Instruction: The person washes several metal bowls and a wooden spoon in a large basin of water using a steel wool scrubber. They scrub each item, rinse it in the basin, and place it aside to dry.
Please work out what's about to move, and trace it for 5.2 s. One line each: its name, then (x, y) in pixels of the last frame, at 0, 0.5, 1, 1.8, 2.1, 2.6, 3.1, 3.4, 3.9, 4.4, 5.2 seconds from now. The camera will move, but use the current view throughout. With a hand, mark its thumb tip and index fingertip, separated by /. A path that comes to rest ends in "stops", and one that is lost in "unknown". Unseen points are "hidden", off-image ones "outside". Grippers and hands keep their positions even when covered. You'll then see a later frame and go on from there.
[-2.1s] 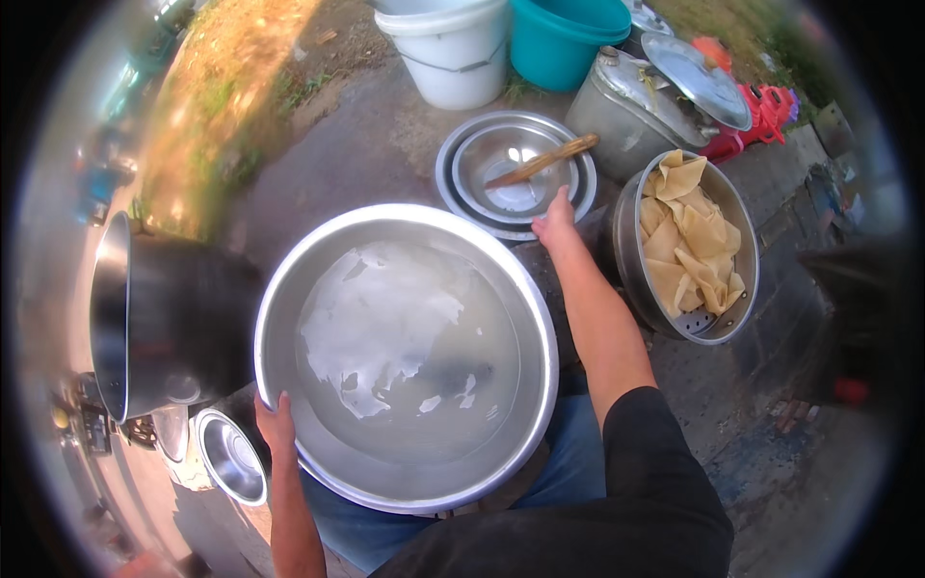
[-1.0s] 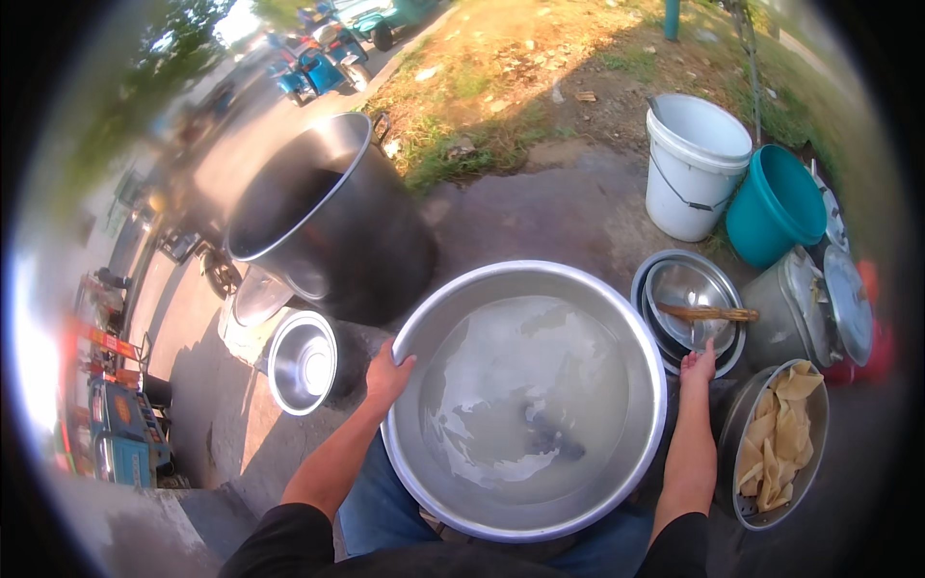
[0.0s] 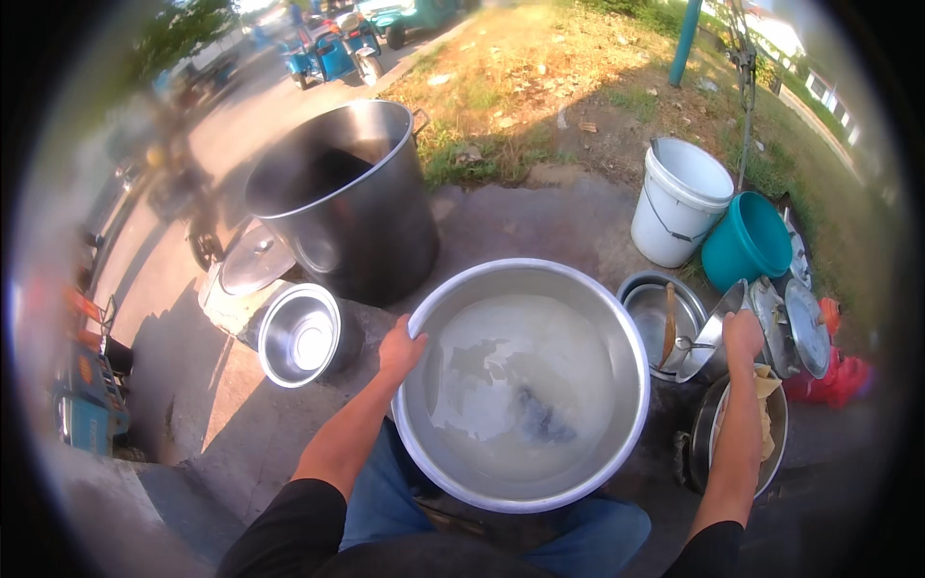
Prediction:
shiny steel bowl: (714, 332) (722, 326) (553, 373) (506, 348) (503, 345) (522, 357) (527, 358) (521, 354) (523, 357) (520, 361) (513, 366)
steel wool scrubber: (542, 418) (542, 418) hidden hidden (558, 437) (502, 404) (521, 397) (521, 406) (511, 404) (497, 407) (524, 417)
left hand: (424, 336)/(406, 316) (428, 336)/(411, 315) (502, 395)/(494, 397) (479, 386)/(483, 388) (466, 382)/(468, 380) (476, 393)/(474, 394) (477, 377)/(480, 378) (474, 370)/(477, 372) (478, 382)/(474, 379) (483, 397)/(479, 398) (465, 382)/(463, 376)
right hand: (735, 314)/(739, 323) (763, 319)/(765, 332) (585, 389)/(592, 404) (518, 449)/(532, 414) (552, 430)/(558, 419) (493, 414)/(515, 389) (509, 417)/(516, 392) (518, 424)/(522, 403) (515, 423)/(516, 399) (504, 430)/(503, 409) (522, 430)/(519, 413)

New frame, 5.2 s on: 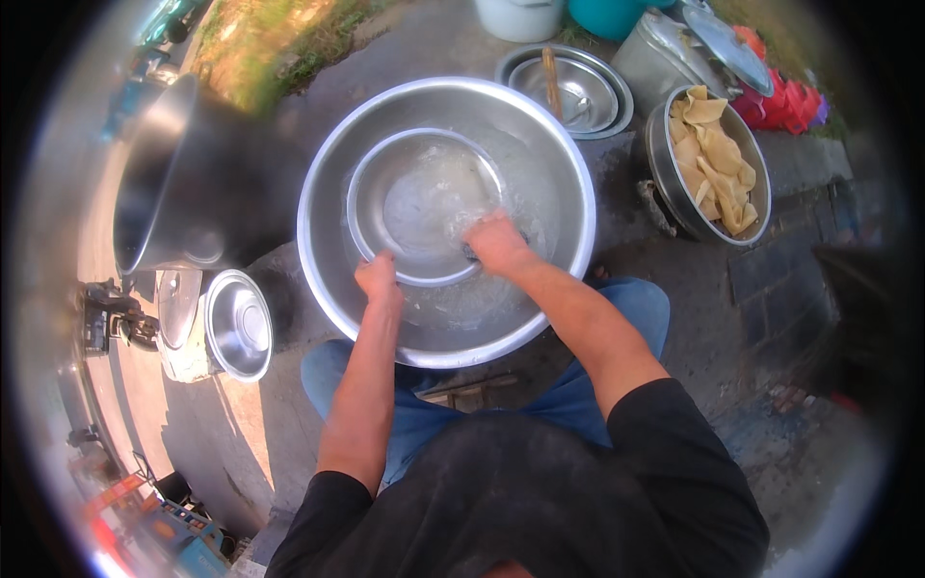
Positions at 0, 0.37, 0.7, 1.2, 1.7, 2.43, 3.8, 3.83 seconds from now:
shiny steel bowl: (428, 207) (429, 205) (437, 211) (438, 209) (432, 192) (445, 195) (449, 210) (446, 206)
steel wool scrubber: (471, 249) (467, 251) (412, 249) (459, 243) (449, 250) (466, 257) (462, 271) (483, 256)
left hand: (393, 252)/(389, 248) (374, 231)/(378, 238) (373, 230)/(376, 234) (379, 214)/(378, 213) (388, 199)/(384, 196) (419, 246)/(401, 236) (416, 256)/(405, 246) (412, 253)/(400, 242)
right hand: (477, 262)/(464, 247) (476, 267)/(471, 242) (428, 270)/(425, 244) (459, 253)/(462, 231) (462, 277)/(458, 249) (473, 263)/(467, 249) (485, 269)/(480, 259) (492, 264)/(486, 255)

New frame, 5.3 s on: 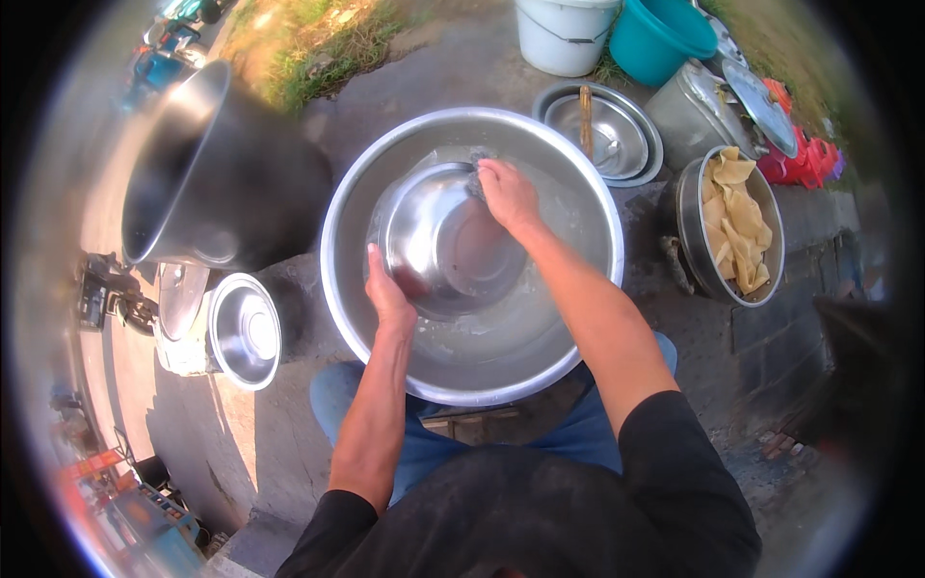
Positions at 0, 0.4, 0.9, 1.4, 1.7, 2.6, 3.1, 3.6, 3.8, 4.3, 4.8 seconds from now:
shiny steel bowl: (452, 238) (443, 253) (443, 244) (477, 246) (518, 198) (474, 199) (466, 187) (502, 222) (526, 207) (486, 166) (493, 207)
steel wool scrubber: (478, 176) (428, 191) (427, 267) hidden hidden hidden hidden hidden hidden hidden hidden
left hand: (373, 247)/(395, 247) (379, 268)/(396, 269) (385, 267)/(402, 262) (436, 250)/(437, 250) (513, 285)/(498, 277) (447, 245)/(451, 247) (450, 232)/(410, 202) (480, 271)/(449, 233) (456, 265)/(438, 239) (419, 237)/(420, 213) (250, 360)/(252, 371)
right hand: (477, 184)/(477, 173) (432, 221)/(431, 201) (420, 295)/(405, 267) (533, 201)/(511, 212) (553, 222)/(545, 228) (525, 233)/(538, 226) (517, 229)/(517, 235) (480, 269)/(468, 280) (484, 265)/(470, 278) (541, 229)/(545, 218) (550, 265)/(551, 252)

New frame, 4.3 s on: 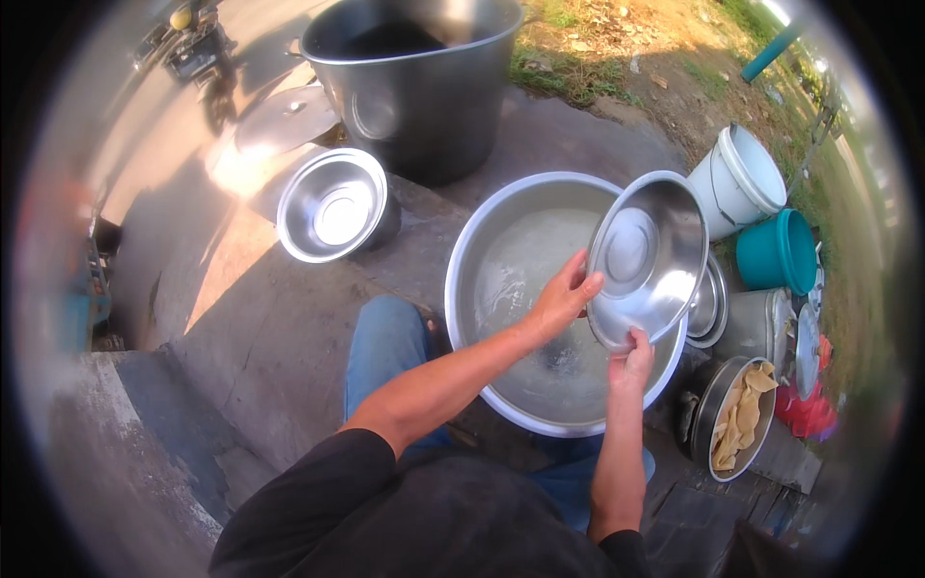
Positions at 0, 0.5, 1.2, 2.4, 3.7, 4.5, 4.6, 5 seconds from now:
shiny steel bowl: (647, 263) (615, 288) (624, 320) (691, 348) (578, 214) hidden hidden hidden
stack of nested steel bowls: (334, 205) (334, 202) (349, 191) (587, 247) (556, 212) (340, 209) (340, 211) (336, 217)
left hand: (601, 274)/(587, 253) (309, 225)/(297, 235) (327, 238)/(325, 243) (529, 284)/(522, 285) (486, 252)/(487, 242) (316, 247)/(318, 242) (314, 248)/(315, 244) (283, 259)/(281, 268)
right hand: (634, 329)/(638, 324) (621, 357)/(624, 349) (621, 382)/(625, 380) (675, 400)/(675, 394) (639, 362)/(632, 360) (665, 360)/(658, 362) (688, 354)/(681, 354) (690, 335)/(690, 333)

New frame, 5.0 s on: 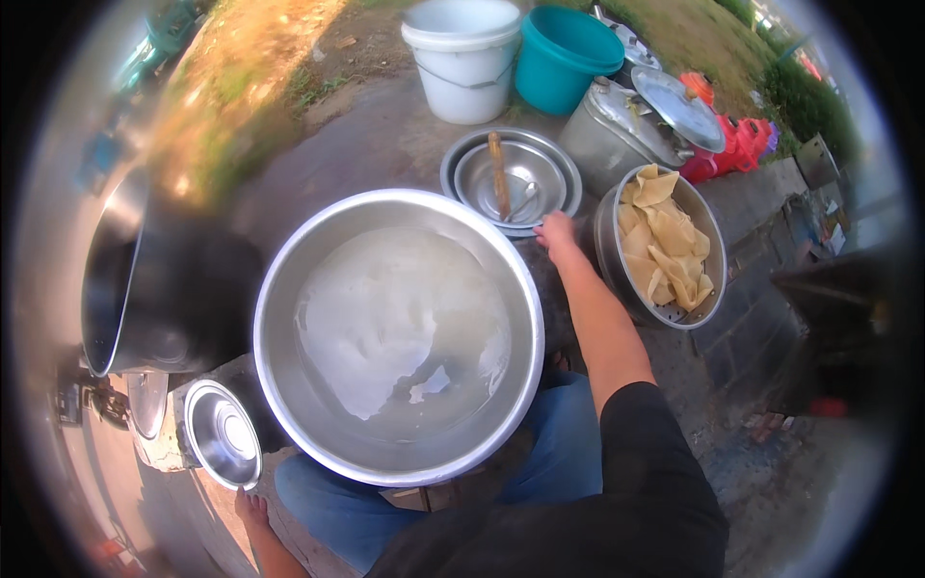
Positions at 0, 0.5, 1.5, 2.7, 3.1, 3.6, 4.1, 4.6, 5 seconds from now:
shiny steel bowl: (510, 181) (516, 179) (453, 167) (367, 397) (361, 353) (372, 325) (350, 299) (353, 300) (366, 301)
brown wooden utensil bundle: (499, 175) (499, 175) (418, 155) (342, 339) (555, 211) (545, 267) stops
steel wool scrubber: (432, 381) (432, 381) (432, 381) hidden hidden hidden (419, 381) (471, 354) (420, 353)
left hand: (235, 486)/(244, 489) (244, 493)/(246, 492) (374, 236)/(330, 200) (346, 325)/(333, 295) (318, 349)/(285, 337) (355, 386)/(356, 381) (341, 363)/(345, 359) (336, 368)/(328, 357) (345, 367)/(343, 361)
right hand: (546, 218)/(547, 212) (547, 207)/(548, 210) (536, 208)/(534, 216) (416, 379)/(418, 328) (538, 270)/(546, 249) (502, 290)/(511, 274) (438, 387)/(422, 358) (479, 345)/(474, 311) (419, 342)/(427, 315)

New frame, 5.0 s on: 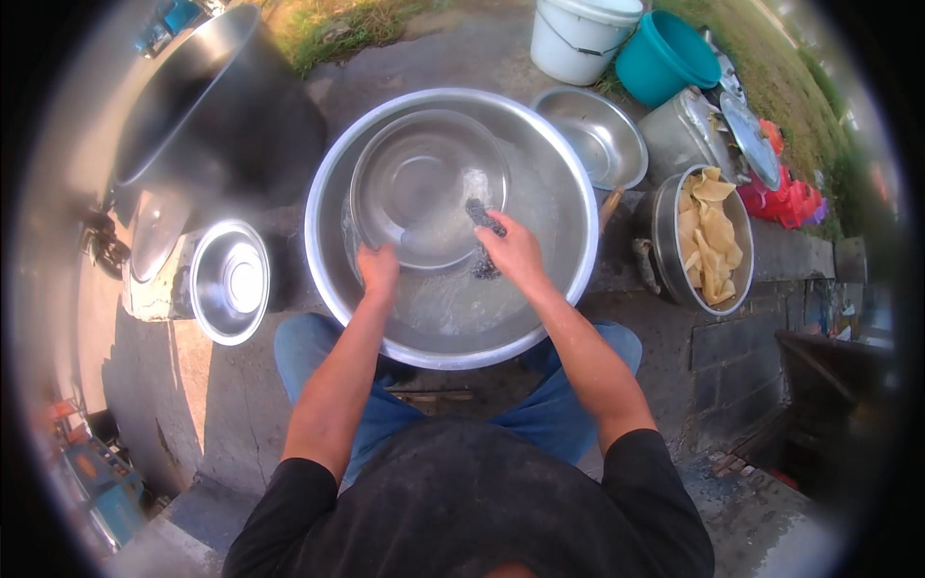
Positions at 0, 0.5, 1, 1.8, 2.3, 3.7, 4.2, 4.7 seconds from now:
shiny steel bowl: (429, 189) (456, 205) (433, 201) (453, 210) (458, 209) (460, 214) (455, 218) (463, 224)
steel wool scrubber: (486, 236) (410, 237) (451, 234) (433, 247) (474, 234) (443, 262) (470, 268) (431, 267)
left hand: (390, 241)/(388, 236) (402, 234)/(406, 240) (383, 235)/(390, 235) (395, 222)/(392, 225) (406, 237)/(400, 235) (410, 249)/(403, 247) (406, 240)/(400, 244) (410, 244)/(406, 251)
right hand: (481, 231)/(492, 214) (425, 301)/(421, 247) (457, 272)/(450, 243) (456, 286)/(447, 261) (488, 275)/(478, 248) (465, 289)/(458, 273) (475, 294)/(466, 282) (463, 298)/(446, 283)

